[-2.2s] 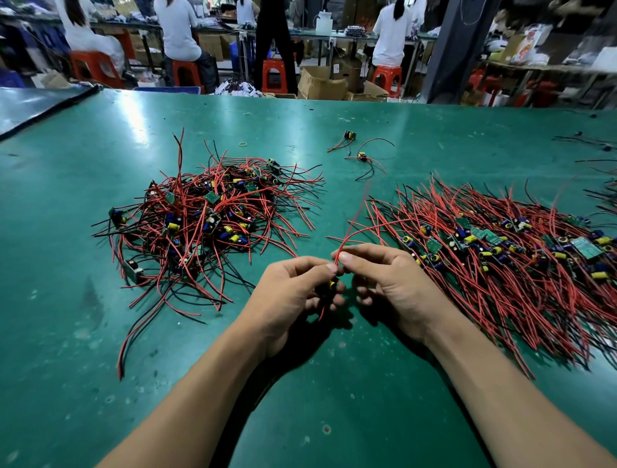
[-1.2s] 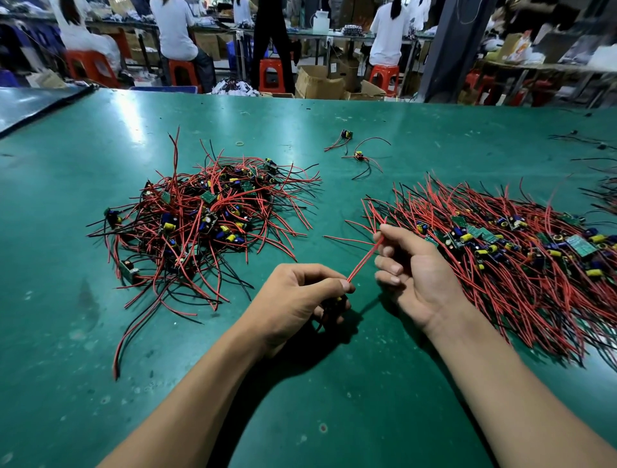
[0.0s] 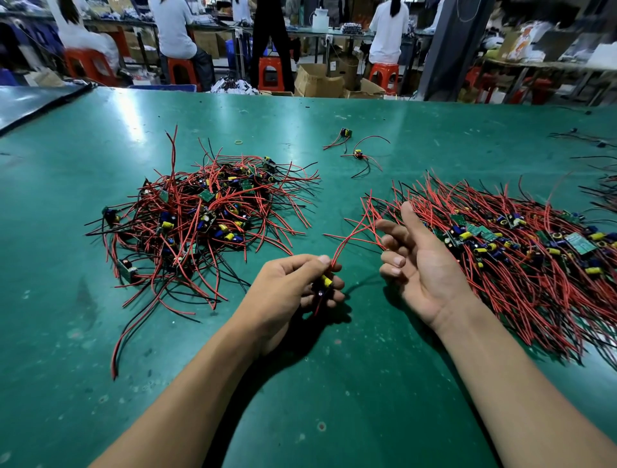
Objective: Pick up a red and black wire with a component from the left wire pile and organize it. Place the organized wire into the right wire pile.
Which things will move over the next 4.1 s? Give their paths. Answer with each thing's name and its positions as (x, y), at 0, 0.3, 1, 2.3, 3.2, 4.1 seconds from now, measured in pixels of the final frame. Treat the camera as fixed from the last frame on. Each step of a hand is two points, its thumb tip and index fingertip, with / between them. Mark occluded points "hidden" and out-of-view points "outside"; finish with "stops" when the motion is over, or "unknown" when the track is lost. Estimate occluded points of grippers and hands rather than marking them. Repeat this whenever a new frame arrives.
red and black wire with small circuit board: (323, 285) (320, 273) (415, 239) (413, 247) stops
red and black wire with small circuit board: hidden hidden hidden (266, 264) (312, 272) (325, 263)
left hand: (326, 258)/(338, 270) (304, 235)/(329, 251) (311, 241)/(333, 250) (269, 252)/(274, 257) (309, 275)/(309, 266) (332, 266)/(322, 256)
right hand: (402, 204)/(377, 224) (388, 210)/(367, 228) (401, 226)/(408, 214) (345, 263)/(343, 266) (334, 272)/(333, 264) (332, 250)/(319, 261)

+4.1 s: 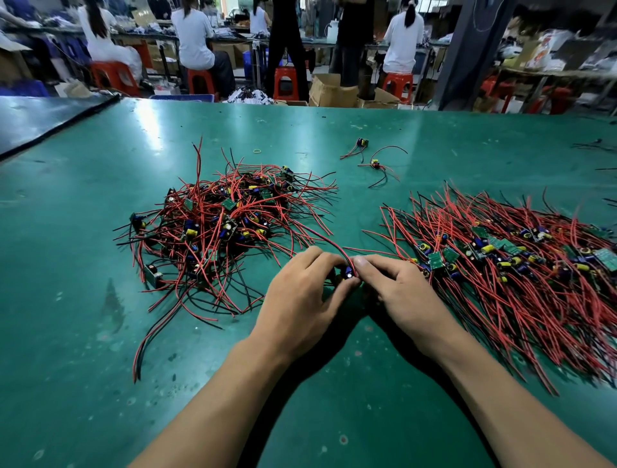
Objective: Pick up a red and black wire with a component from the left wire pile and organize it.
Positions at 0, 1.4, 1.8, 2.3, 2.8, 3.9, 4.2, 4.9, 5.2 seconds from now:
red and black wire with small circuit board: (346, 274) (354, 307) (352, 301) (341, 301) (346, 305) (332, 306) (337, 303) (339, 312) (341, 316)
left hand: (354, 278)/(343, 267) (358, 293)/(354, 282) (354, 282)/(360, 290) (352, 284)/(352, 296) (362, 289)/(360, 299) (351, 292)/(350, 302) (352, 284)/(354, 293) (362, 301)/(356, 309) (363, 304)/(353, 312)
right hand: (353, 261)/(340, 272) (356, 258)/(352, 261) (345, 265)/(341, 268) (347, 265)/(344, 274) (372, 250)/(360, 261) (387, 241)/(387, 244) (345, 271)/(331, 267) (356, 257)/(354, 274) (370, 245)/(372, 261)

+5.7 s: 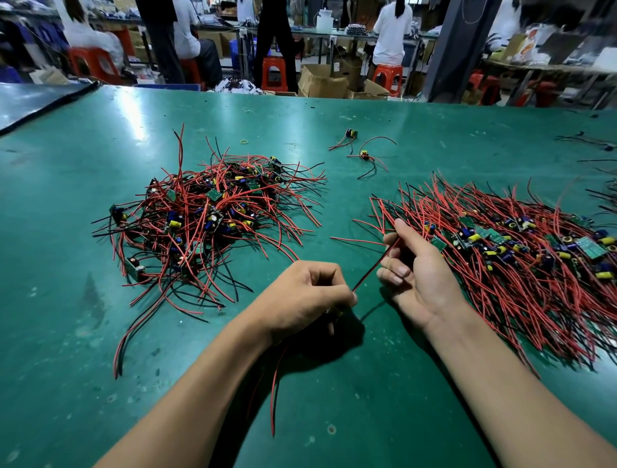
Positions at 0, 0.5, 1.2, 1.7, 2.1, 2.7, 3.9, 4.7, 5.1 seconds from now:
red and black wire with small circuit board: (333, 311) (322, 261) (327, 247) (328, 238) (346, 248) (343, 281) (345, 297) (341, 304) (339, 304)
left hand: (355, 299)/(342, 305) (320, 247)/(330, 245) (323, 244)/(326, 236) (327, 249)/(327, 232) (334, 245)/(351, 256) (349, 281)/(343, 271) (350, 282)/(350, 289) (354, 289)/(355, 297) (351, 288)/(352, 296)
right hand: (396, 220)/(388, 239) (341, 260)/(337, 264) (315, 279)/(327, 273) (339, 244)/(326, 261) (358, 244)/(362, 276) (351, 251)/(346, 251) (336, 265)/(337, 256) (383, 230)/(390, 234) (389, 224)/(392, 239)

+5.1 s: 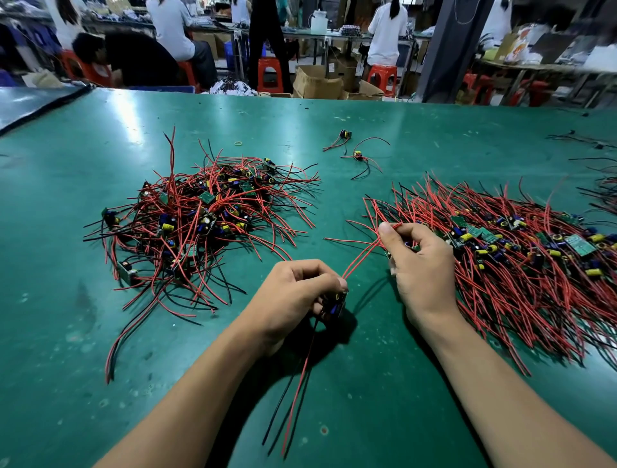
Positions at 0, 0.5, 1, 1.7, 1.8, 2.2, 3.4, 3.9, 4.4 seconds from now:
red and black wire with small circuit board: (333, 304) (332, 307) (326, 291) (332, 304) (332, 305) (331, 307) (339, 279) (390, 249) (391, 250)
left hand: (344, 288)/(344, 296) (344, 289)/(352, 293) (331, 271)/(339, 273) (344, 285)/(351, 296) (345, 285)/(351, 295) (345, 287)/(351, 297) (297, 228)/(332, 247) (297, 228)/(334, 248) (300, 251)/(301, 242)
right hand: (382, 224)/(385, 238) (361, 231)/(359, 232) (330, 262)/(316, 254) (376, 225)/(370, 237) (383, 221)/(376, 236) (395, 212)/(395, 230) (346, 231)/(349, 229) (378, 248)/(380, 226) (346, 262)/(354, 267)

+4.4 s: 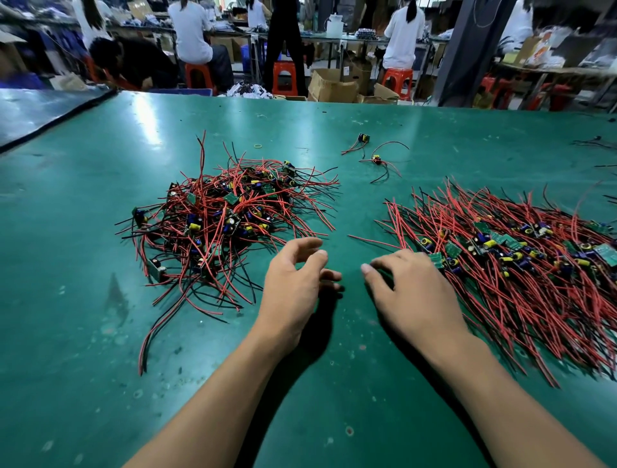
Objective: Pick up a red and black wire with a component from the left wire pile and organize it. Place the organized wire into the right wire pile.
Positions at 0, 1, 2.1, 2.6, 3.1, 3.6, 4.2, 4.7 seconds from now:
red and black wire with small circuit board: hidden (290, 262) (360, 244) (393, 226) (362, 275) (359, 288) (356, 299) (350, 304)
left hand: (322, 253)/(323, 244) (311, 245)/(319, 249) (357, 279)/(350, 259) (322, 260)/(319, 244) (353, 259)/(358, 272) (348, 279)/(364, 279) (361, 278)/(370, 284) (361, 282)/(366, 292)
right hand: (367, 266)/(374, 271) (354, 269)/(353, 260) (382, 231)/(367, 236) (440, 210)/(412, 224) (384, 227)/(371, 253) (350, 257)/(349, 261) (353, 257)/(348, 265) (381, 233)/(371, 248)

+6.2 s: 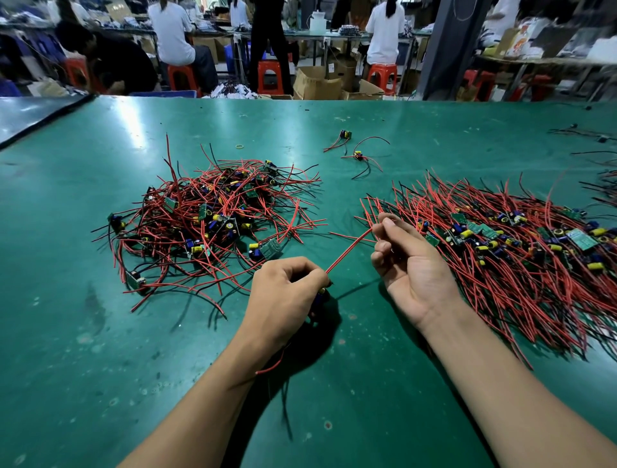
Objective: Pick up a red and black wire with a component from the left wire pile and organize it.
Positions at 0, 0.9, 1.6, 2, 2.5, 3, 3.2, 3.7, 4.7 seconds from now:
red and black wire with small circuit board: (319, 300) (324, 297) (320, 305) (318, 308) (318, 295) (309, 265) (312, 258) (337, 237) (339, 284)
left hand: (323, 279)/(329, 288) (328, 277)/(335, 287) (337, 288)/(342, 299) (337, 291)/(340, 302) (330, 273)/(335, 285) (313, 235)/(308, 234) (311, 233)/(312, 238) (321, 249)/(330, 250) (339, 270)/(344, 273)
right hand: (381, 222)/(382, 216) (327, 255)/(318, 257) (375, 222)/(366, 235) (375, 226)/(396, 234) (374, 219)/(378, 228) (301, 303)/(322, 295) (306, 268)/(317, 280) (351, 241)/(343, 262) (334, 259)/(341, 258)

